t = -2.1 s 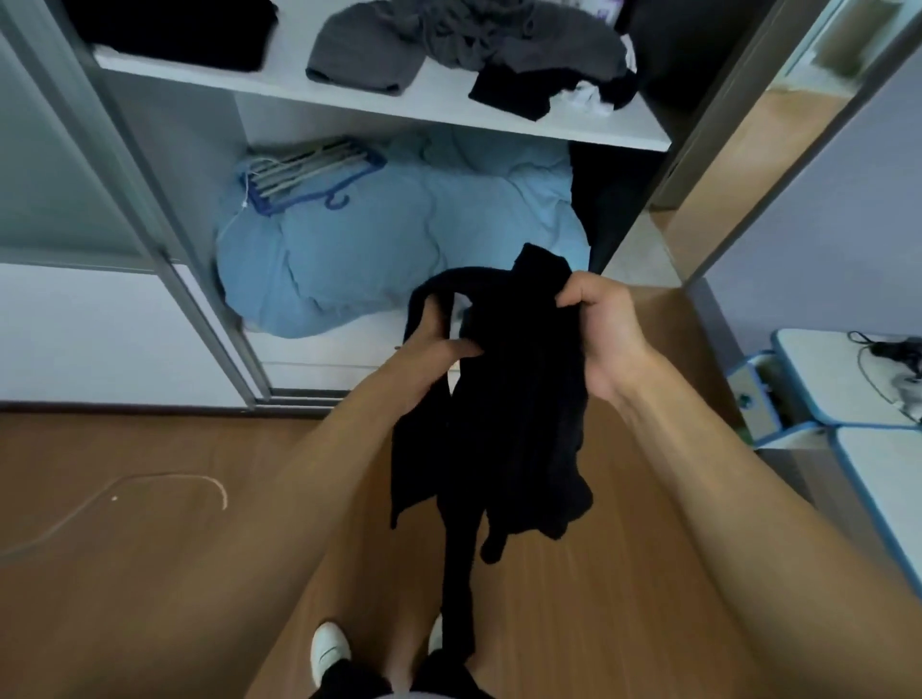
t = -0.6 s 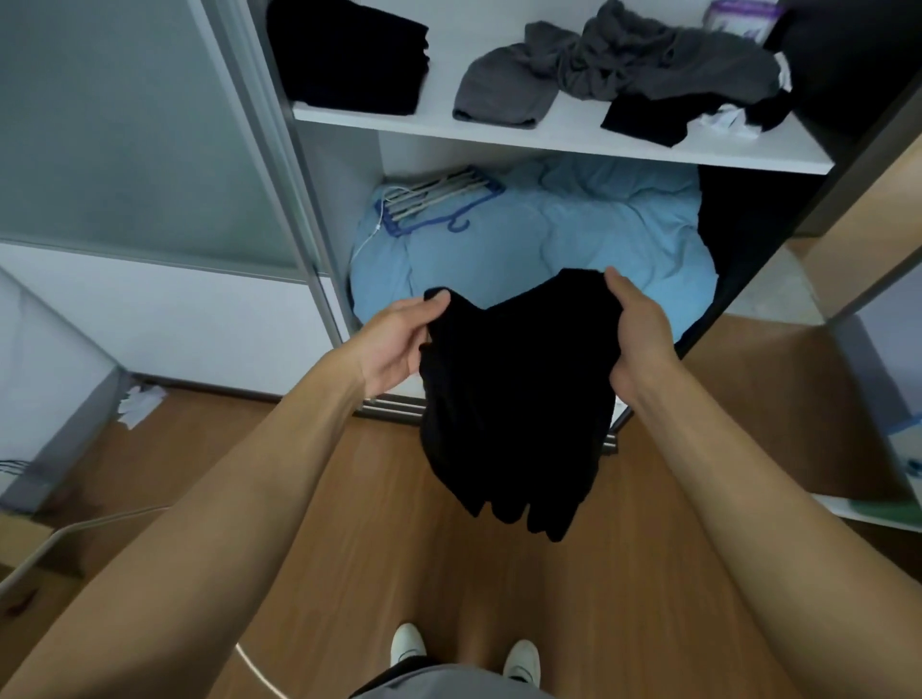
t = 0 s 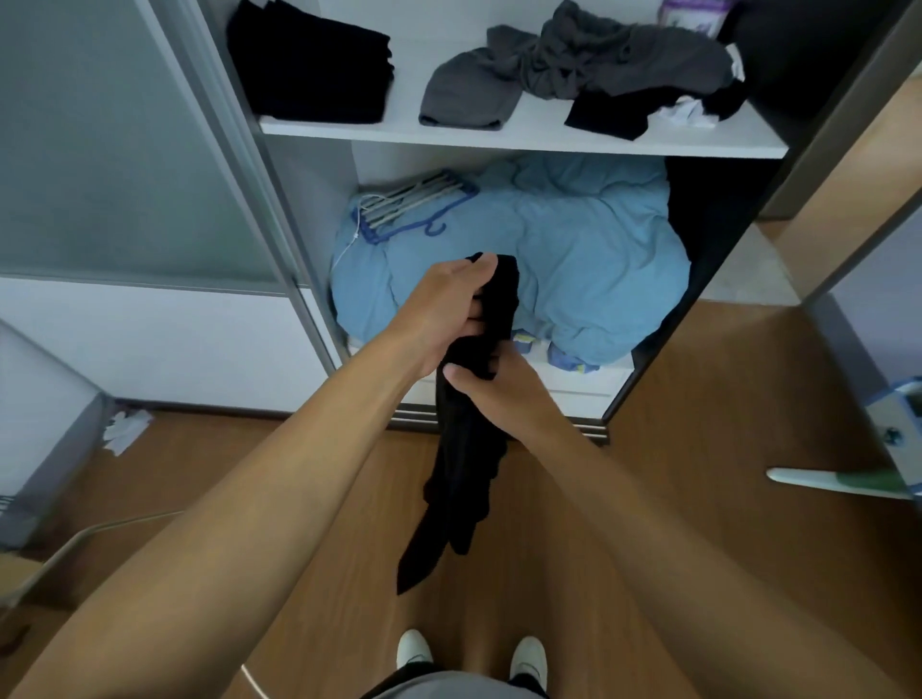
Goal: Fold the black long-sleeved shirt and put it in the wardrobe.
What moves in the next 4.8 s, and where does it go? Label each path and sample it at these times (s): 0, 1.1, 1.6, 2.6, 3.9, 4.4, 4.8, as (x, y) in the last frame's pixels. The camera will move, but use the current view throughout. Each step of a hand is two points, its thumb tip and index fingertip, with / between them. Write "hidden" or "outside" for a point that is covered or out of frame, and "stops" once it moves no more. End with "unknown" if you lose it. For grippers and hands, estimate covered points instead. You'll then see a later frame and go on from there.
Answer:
black long-sleeved shirt: (468, 425) (524, 475) (465, 450) (492, 450) (500, 428) (489, 479) (488, 485)
left hand: (490, 260)/(507, 281) (469, 383)/(471, 401) (391, 385)/(406, 380) (416, 378)/(420, 388) (452, 373)/(449, 390) (503, 368)/(519, 392) (510, 398)/(514, 394)
right hand: (447, 366)/(461, 355) (537, 343)/(545, 349) (572, 357)/(574, 376) (507, 343)/(539, 368) (568, 376)/(566, 399) (504, 396)/(498, 392) (511, 415)/(496, 415)

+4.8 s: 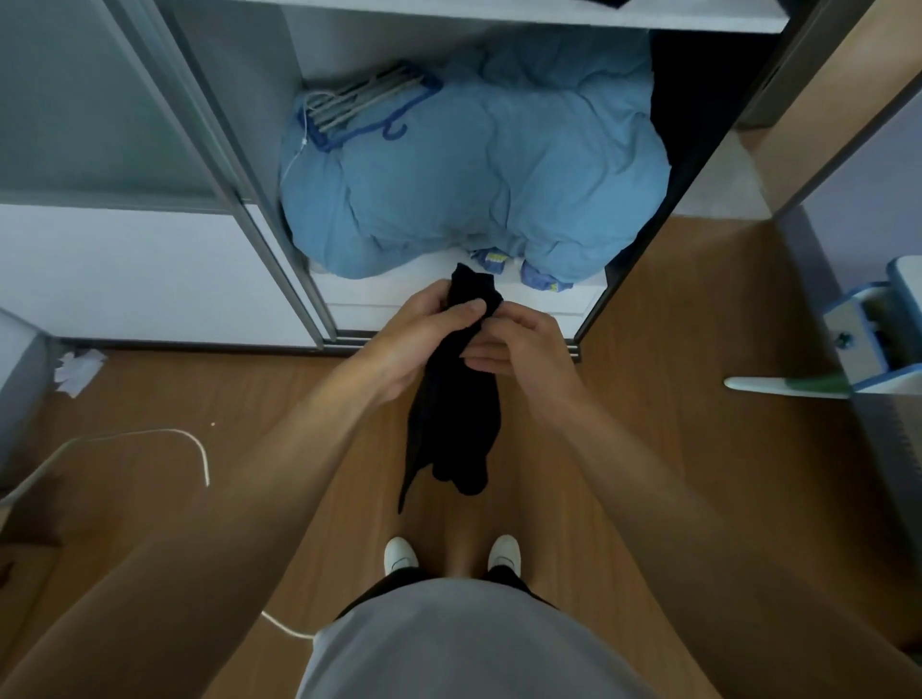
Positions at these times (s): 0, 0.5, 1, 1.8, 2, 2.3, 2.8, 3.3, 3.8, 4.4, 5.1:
black long-sleeved shirt: (458, 396) (454, 411) (455, 409) (468, 398) (462, 403) (453, 411) (432, 410) (428, 374) (417, 388) (445, 363) (474, 355)
left hand: (480, 305)/(484, 302) (464, 361)/(491, 342) (440, 344)/(448, 319) (464, 352)/(455, 355) (436, 363)/(431, 374) (422, 376)/(436, 376) (379, 363)/(388, 373) (388, 338)/(382, 350) (398, 300)/(403, 318) (398, 283)/(422, 282) (410, 374)/(380, 383)
right hand: (482, 323)/(464, 323) (492, 340)/(504, 312) (487, 329)/(467, 314) (455, 310)/(460, 317) (445, 312)/(452, 317) (444, 328)/(444, 327) (484, 354)/(457, 335) (484, 333)/(475, 327) (479, 347)/(485, 357) (431, 304)/(484, 330) (473, 242)/(519, 246)

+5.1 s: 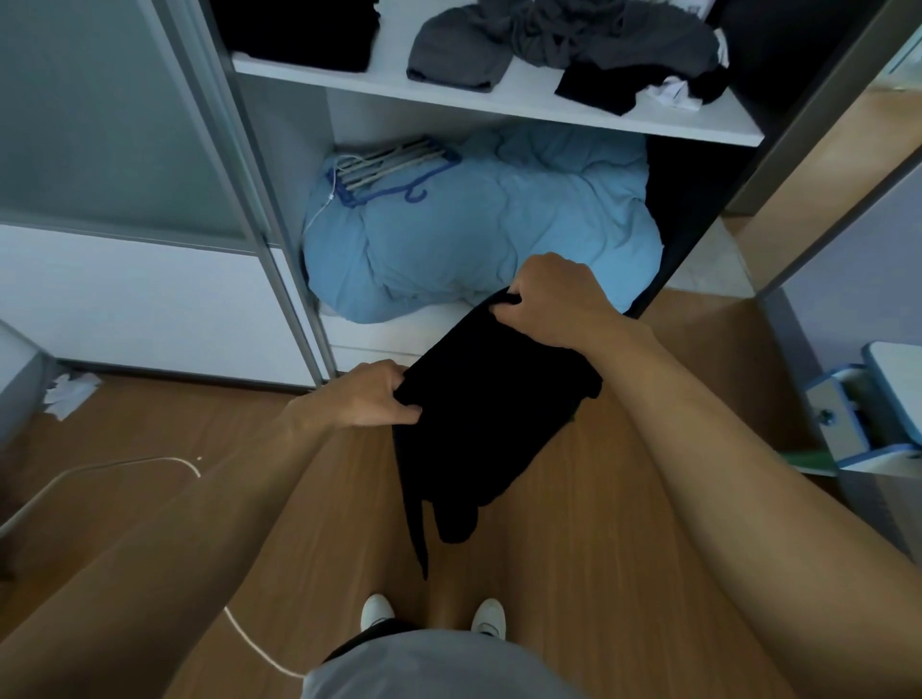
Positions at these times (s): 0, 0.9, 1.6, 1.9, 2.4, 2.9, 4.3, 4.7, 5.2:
black long-sleeved shirt: (487, 404) (474, 375) (486, 388) (467, 397) (455, 390) (450, 382) (478, 404) (487, 389) (473, 392)
left hand: (424, 417)/(396, 424) (424, 336)/(431, 332) (405, 365)/(399, 360) (372, 390)/(377, 392) (324, 373)/(344, 371) (340, 367)/(365, 362) (429, 342)/(458, 351) (464, 377)/(475, 385) (448, 360)/(469, 378)
right hand: (493, 302)/(535, 309) (476, 282)/(520, 280) (488, 300)/(534, 295) (468, 314)/(525, 325) (512, 321)/(511, 322) (562, 319)/(530, 318) (483, 353)/(461, 344) (490, 314)/(481, 310) (531, 263)/(511, 271)

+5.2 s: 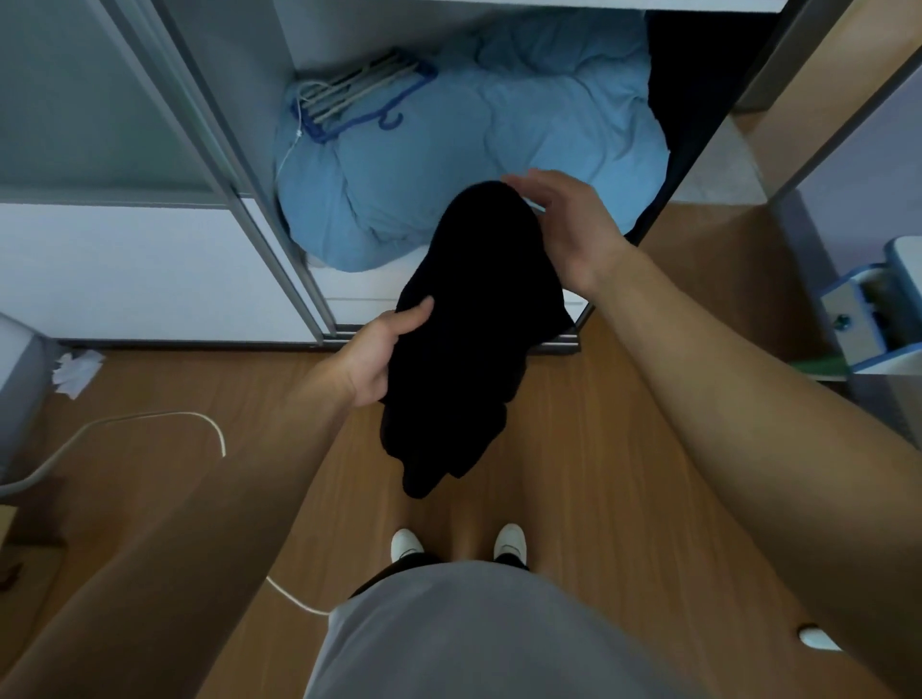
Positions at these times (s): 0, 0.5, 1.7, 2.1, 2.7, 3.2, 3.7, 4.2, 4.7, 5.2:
black long-sleeved shirt: (468, 331) (442, 376) (455, 406) (445, 374) (455, 408) (457, 388) (463, 384) (456, 377) (435, 395) (450, 400)
left hand: (438, 299)/(463, 316) (414, 295)/(446, 312) (413, 301)/(454, 326) (415, 291)/(454, 322) (379, 329)/(431, 348) (416, 328)/(430, 334) (405, 317)/(435, 325) (391, 309)/(408, 319) (395, 305)/(410, 319) (362, 309)/(362, 321)
right hand: (521, 178)/(499, 191) (477, 333)/(486, 360) (500, 352)/(489, 339) (465, 380)/(466, 349) (490, 346)/(481, 348) (505, 365)/(498, 369) (549, 319)/(549, 342) (552, 325)/(531, 318) (469, 410)/(481, 396) (483, 394)/(483, 377)

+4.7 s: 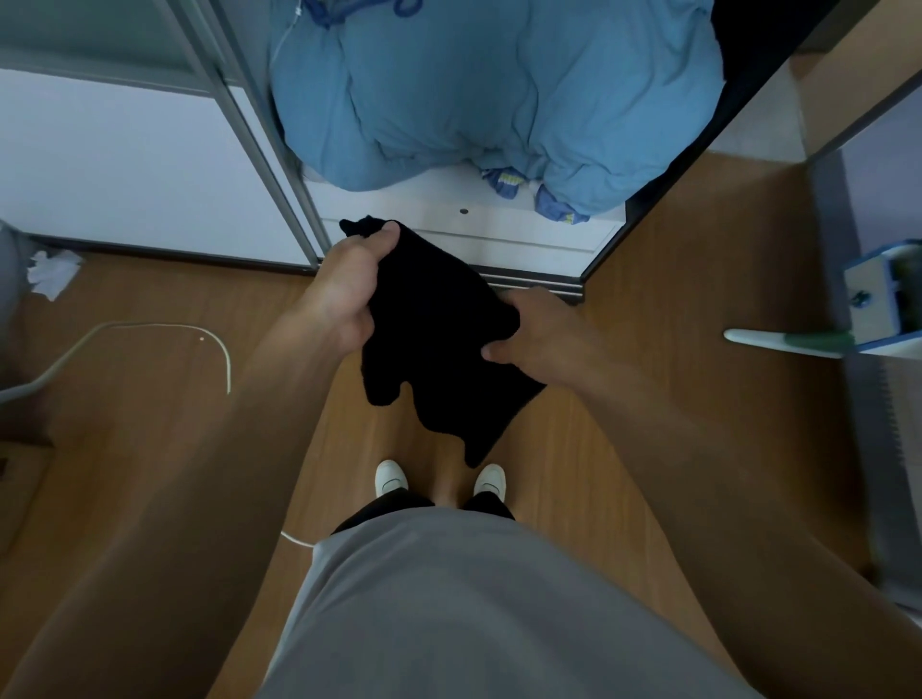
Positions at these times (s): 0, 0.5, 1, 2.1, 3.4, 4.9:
black long-sleeved shirt: (439, 334) (460, 340) (479, 332) (387, 306) outside outside
left hand: (402, 226)/(418, 245) (365, 227)/(364, 241) (422, 269)/(431, 268) (304, 248)/(326, 228) outside outside
right hand: (476, 354)/(491, 340) (495, 339)/(496, 320) (530, 229)/(500, 247) (457, 268)/(421, 223) outside outside

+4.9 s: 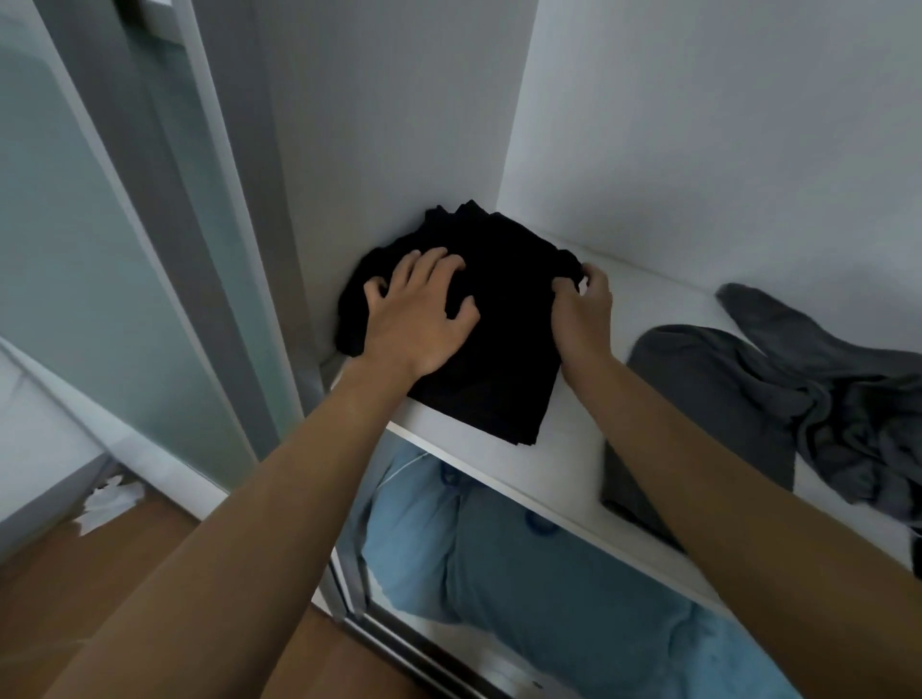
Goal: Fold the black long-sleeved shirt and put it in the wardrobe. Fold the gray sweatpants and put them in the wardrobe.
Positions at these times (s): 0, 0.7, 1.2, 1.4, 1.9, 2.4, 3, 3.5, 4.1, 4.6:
black long-sleeved shirt: (475, 324) (471, 294) stops
gray sweatpants: (807, 411) (914, 440) (853, 431) (860, 428) (881, 457) (893, 463) (664, 524) (685, 650) outside hidden
left hand: (470, 297)/(460, 262) (755, 404)/(756, 365) (827, 449)/(816, 420) outside outside outside outside/(594, 669) outside unknown
right hand: (558, 283)/(559, 267) (851, 417)/(831, 397) outside outside outside outside outside outside unknown

